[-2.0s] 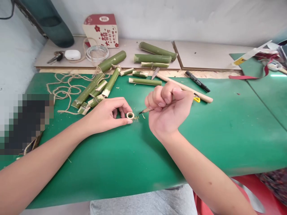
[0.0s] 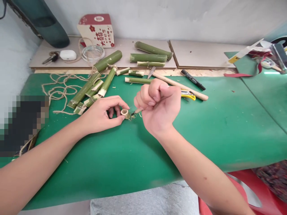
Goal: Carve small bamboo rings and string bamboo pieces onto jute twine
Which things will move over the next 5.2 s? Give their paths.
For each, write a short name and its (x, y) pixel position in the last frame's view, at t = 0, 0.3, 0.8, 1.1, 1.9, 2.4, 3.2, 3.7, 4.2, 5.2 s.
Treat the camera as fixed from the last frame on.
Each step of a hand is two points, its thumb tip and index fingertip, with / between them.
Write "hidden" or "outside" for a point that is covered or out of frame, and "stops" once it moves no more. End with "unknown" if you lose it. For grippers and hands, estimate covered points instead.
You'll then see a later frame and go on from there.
small green bamboo ring: (126, 113) (125, 113) (124, 112) (124, 112) (127, 115) (128, 114) (121, 109) (123, 109) (123, 110) (123, 102)
wooden-handled carving tool: (141, 109) (133, 118) (139, 109) (134, 110) (137, 109) (142, 104) (147, 98) (146, 94) (143, 93) (142, 107)
left hand: (123, 116)/(128, 112) (122, 117)/(127, 113) (121, 116)/(125, 111) (118, 115)/(124, 109) (121, 117)/(131, 114) (124, 117)/(132, 112) (127, 115)/(120, 108) (128, 116)/(123, 109) (127, 116)/(123, 109) (122, 105)/(126, 99)
right hand: (154, 78)/(155, 103) (143, 89)/(146, 111) (158, 81)/(159, 106) (155, 79)/(152, 105) (162, 75)/(153, 103) (168, 68)/(156, 97) (155, 68)/(155, 84) (162, 65)/(150, 88) (158, 67)/(148, 89) (139, 86)/(138, 85)

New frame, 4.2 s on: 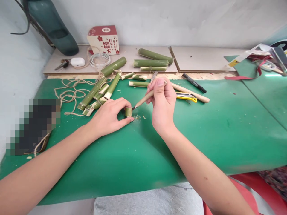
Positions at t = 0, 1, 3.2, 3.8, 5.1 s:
small green bamboo ring: (128, 112) (128, 105) hidden hidden (130, 100)
wooden-handled carving tool: (148, 96) (146, 109) hidden hidden hidden
left hand: (132, 117)/(129, 111) (128, 107)/(131, 101) (149, 138)/(130, 93) (161, 133)/(139, 87) outside/(151, 136)
right hand: (163, 74)/(153, 92) (143, 89)/(142, 88) (153, 102)/(139, 83) (178, 105)/(153, 78) (227, 91)/(182, 65)

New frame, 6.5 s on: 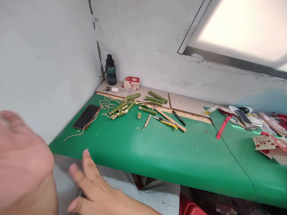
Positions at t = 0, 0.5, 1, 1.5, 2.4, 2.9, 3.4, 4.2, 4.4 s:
wooden-handled carving tool: (147, 122) (147, 122) (147, 122) (147, 122) (155, 112) (155, 112) (154, 115) stops
right hand: outside/(67, 165) (73, 199)/(94, 142) unknown

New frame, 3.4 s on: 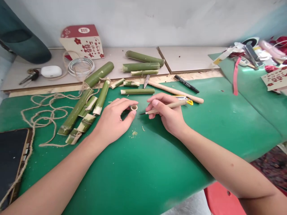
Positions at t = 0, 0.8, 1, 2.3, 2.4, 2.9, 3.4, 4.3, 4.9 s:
small green bamboo ring: (134, 108) (135, 111) (135, 111) (133, 111) (133, 111) (135, 111) (136, 116) hidden hidden
wooden-handled carving tool: (164, 107) (166, 109) (166, 109) (166, 126) (178, 129) (149, 130) (136, 146) (118, 152) hidden
left hand: (133, 110)/(138, 105) (135, 112)/(137, 110) (135, 112)/(137, 110) (133, 110)/(139, 108) (134, 110)/(139, 109) (134, 110)/(138, 109) (134, 113)/(138, 116) (135, 112)/(134, 118) (134, 114)/(135, 118)
right hand: (153, 100)/(149, 102) (149, 102)/(146, 102) (149, 104)/(145, 103) (148, 112)/(141, 118) (152, 106)/(143, 111) (174, 81)/(165, 114) (141, 106)/(166, 125) (129, 109)/(155, 127) (116, 106)/(153, 132)

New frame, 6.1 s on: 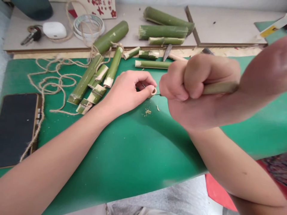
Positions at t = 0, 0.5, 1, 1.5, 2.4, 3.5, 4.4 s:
wooden-handled carving tool: (206, 90) (206, 89) (167, 97) (164, 95) (164, 97) (160, 91) (161, 91)
left hand: (153, 90)/(154, 92) (154, 90)/(153, 92) (158, 90)/(153, 92) (157, 89)/(148, 93) (156, 90)/(153, 92) stops

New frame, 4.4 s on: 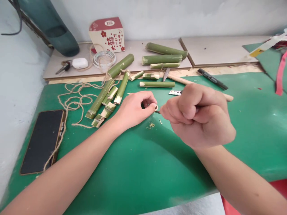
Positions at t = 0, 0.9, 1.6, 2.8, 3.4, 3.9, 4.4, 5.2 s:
right hand: (189, 121)/(200, 120) (183, 122)/(201, 122) (182, 119)/(200, 120) (177, 113)/(194, 118) (174, 113)/(189, 117) (174, 112)/(189, 116) (181, 112)/(198, 118) (175, 114)/(194, 119)

